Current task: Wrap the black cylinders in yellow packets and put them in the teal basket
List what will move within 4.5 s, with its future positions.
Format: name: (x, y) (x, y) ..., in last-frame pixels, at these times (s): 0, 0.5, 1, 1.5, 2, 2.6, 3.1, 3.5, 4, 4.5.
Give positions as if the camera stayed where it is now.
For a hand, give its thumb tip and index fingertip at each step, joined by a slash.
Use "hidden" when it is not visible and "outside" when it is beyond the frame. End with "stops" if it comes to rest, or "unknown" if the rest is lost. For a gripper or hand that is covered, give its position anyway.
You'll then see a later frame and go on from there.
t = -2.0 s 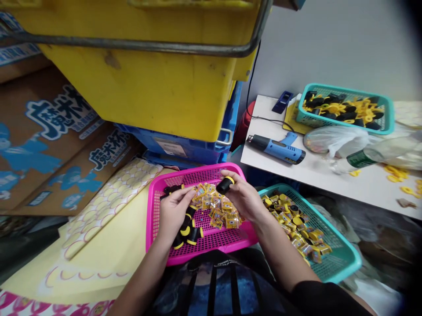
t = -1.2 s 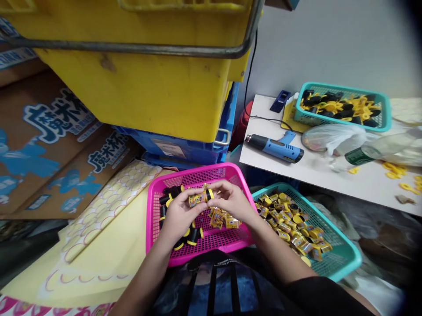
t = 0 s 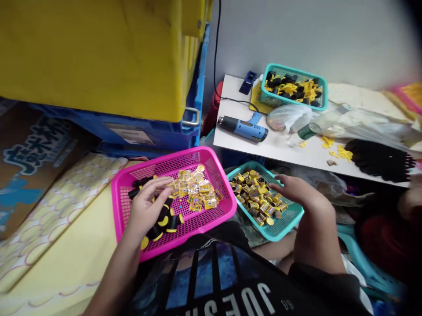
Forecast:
yellow printed packet: hidden hidden hidden (184, 179) (168, 184) (158, 184) (153, 182) (144, 186) (153, 190) (162, 187)
left hand: (170, 188)/(172, 181) (161, 192)/(165, 191) (164, 191)/(168, 190) (163, 189)/(165, 188) (169, 190)/(162, 181) (156, 187)/(150, 178) (156, 186)/(146, 175) (139, 189)/(137, 187) (151, 193)/(150, 190) (167, 193)/(163, 185)
right hand: (263, 182)/(263, 177) (191, 183)/(192, 183) (194, 184)/(194, 184) (185, 181)/(185, 181) (173, 181)/(176, 185) (163, 181)/(169, 181) (157, 176)/(165, 186) (165, 215)/(156, 211) (172, 187)/(172, 175) (173, 191)/(175, 179)

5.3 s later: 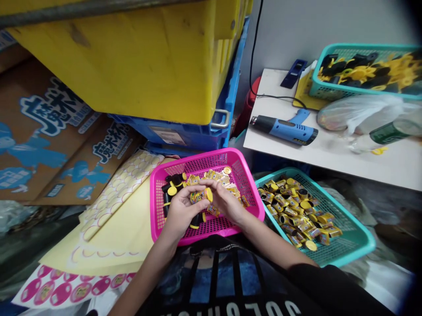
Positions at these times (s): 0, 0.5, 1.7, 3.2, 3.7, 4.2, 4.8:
black cylinder with yellow cap: hidden hidden hidden (194, 185) (193, 189) (205, 193) (246, 194)
yellow printed packet: hidden hidden (186, 191) (174, 193) (185, 192) (201, 195) (244, 194)
left hand: (209, 200)/(202, 190) (189, 186)/(189, 181) (183, 192)/(179, 185) (167, 192)/(170, 189) (179, 190)/(182, 185) (209, 197)/(206, 187) (252, 197)/(244, 187)

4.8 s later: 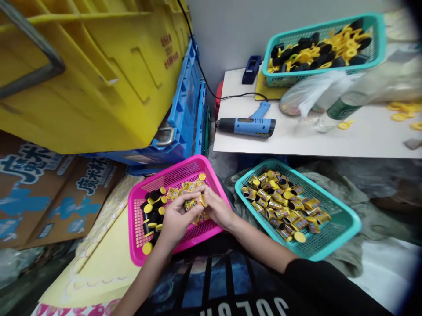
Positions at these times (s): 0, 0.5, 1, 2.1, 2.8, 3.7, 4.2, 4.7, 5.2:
black cylinder with yellow cap: (194, 203) (202, 197) hidden hidden hidden hidden hidden hidden hidden
black cylinder with yellow cap: hidden hidden hidden hidden hidden hidden (158, 198) (152, 209) (153, 213)
yellow printed packet: hidden hidden hidden (156, 204) (168, 203) (144, 201) (147, 209) (150, 212) (150, 215)
left hand: (201, 205)/(197, 196) (188, 198)/(188, 181) unknown
right hand: (204, 192)/(196, 196) (202, 206)/(204, 191) (194, 195)/(196, 191) (157, 204)/(169, 206) (159, 203)/(181, 200) (157, 197)/(165, 202) (156, 200)/(162, 193) (151, 207)/(158, 203) (152, 205)/(154, 205)

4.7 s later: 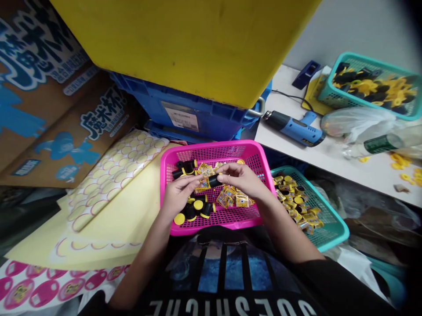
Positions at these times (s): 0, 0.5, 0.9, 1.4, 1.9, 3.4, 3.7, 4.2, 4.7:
black cylinder with yellow cap: (212, 180) (211, 185) (216, 190) (325, 190) hidden hidden hidden hidden hidden
yellow printed packet: (203, 183) (207, 186) (213, 191) (322, 189) hidden hidden hidden hidden hidden
black cylinder with yellow cap: hidden hidden hidden hidden hidden (209, 185) (217, 179) (222, 178) (219, 180)
yellow printed packet: hidden hidden hidden hidden hidden (197, 181) (202, 183) (205, 181) (211, 181)
left hand: (199, 180)/(203, 175) (218, 189)/(215, 177) (225, 193)/(221, 181) (208, 174)/(211, 165) (208, 172)/(211, 169) (196, 179)/(194, 173) (203, 182)/(201, 176) (201, 178)/(203, 174) (210, 178)/(211, 174)
right hand: (217, 179)/(217, 175) (220, 176)/(209, 177) (227, 179)/(215, 180) (302, 190)/(301, 182) (221, 179)/(222, 176) (208, 189)/(210, 185) (223, 181)/(221, 171) (227, 175)/(223, 173) (221, 179)/(220, 175)

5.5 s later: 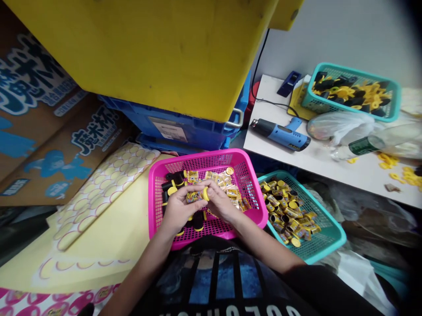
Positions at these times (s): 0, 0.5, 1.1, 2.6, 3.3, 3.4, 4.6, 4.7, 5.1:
black cylinder with yellow cap: (197, 196) (293, 195) hidden hidden hidden hidden hidden hidden hidden
yellow printed packet: (194, 197) (292, 195) hidden hidden hidden hidden hidden hidden hidden
black cylinder with yellow cap: hidden hidden hidden (197, 220) (209, 186) (208, 189) (198, 197) (197, 196) (230, 192)
yellow printed packet: hidden hidden hidden (188, 180) (192, 190) (192, 190) (194, 197) (193, 197) (228, 192)
left hand: (207, 201)/(203, 190) (206, 194)/(205, 179) (199, 191)/(201, 186) (188, 178)/(184, 175) (189, 190)/(190, 185) (188, 191)/(191, 185) (204, 201)/(201, 190) (206, 201)/(203, 191) (206, 198)/(207, 183)
right hand: (207, 190)/(196, 187) (297, 191)/(288, 185) (217, 199)/(218, 197) (195, 206)/(199, 206) (212, 194)/(212, 182) (210, 196)/(211, 184) (207, 190)/(195, 187) (207, 193)/(195, 190) (239, 199)/(237, 186)

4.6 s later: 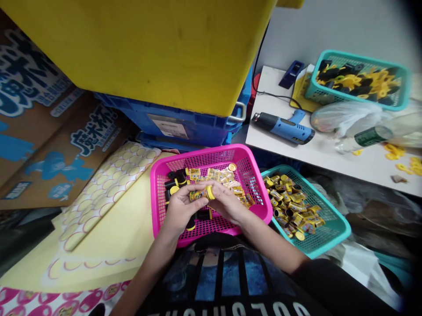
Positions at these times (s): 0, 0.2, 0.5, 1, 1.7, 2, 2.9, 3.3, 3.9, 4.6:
black cylinder with yellow cap: (201, 194) (200, 194) (234, 188) hidden hidden hidden hidden hidden hidden hidden
yellow printed packet: (197, 195) (197, 194) (232, 189) hidden hidden hidden hidden hidden hidden hidden
black cylinder with yellow cap: (204, 214) (204, 214) (204, 214) (204, 214) (240, 182) (244, 179) (244, 182) (244, 179) (241, 175) (230, 187)
yellow printed packet: hidden hidden hidden hidden hidden (215, 172) (222, 181) (222, 182) (216, 180) (217, 190)
left hand: (208, 198)/(203, 187) (210, 198)/(206, 188) (210, 195)/(209, 180) (204, 197)/(207, 196) (215, 177)/(216, 174) (212, 175)/(210, 174) (218, 174)/(217, 171) (221, 179)/(214, 167) (211, 179)/(211, 176) (230, 196)/(226, 183)
right hand: (210, 187)/(197, 185) (210, 190)/(198, 187) (243, 195)/(241, 181) (214, 210)/(215, 209) (240, 182)/(238, 178) (246, 177)/(242, 172) (231, 186)/(223, 187) (229, 176)/(227, 181) (246, 178)/(239, 171) (238, 183)/(225, 176)

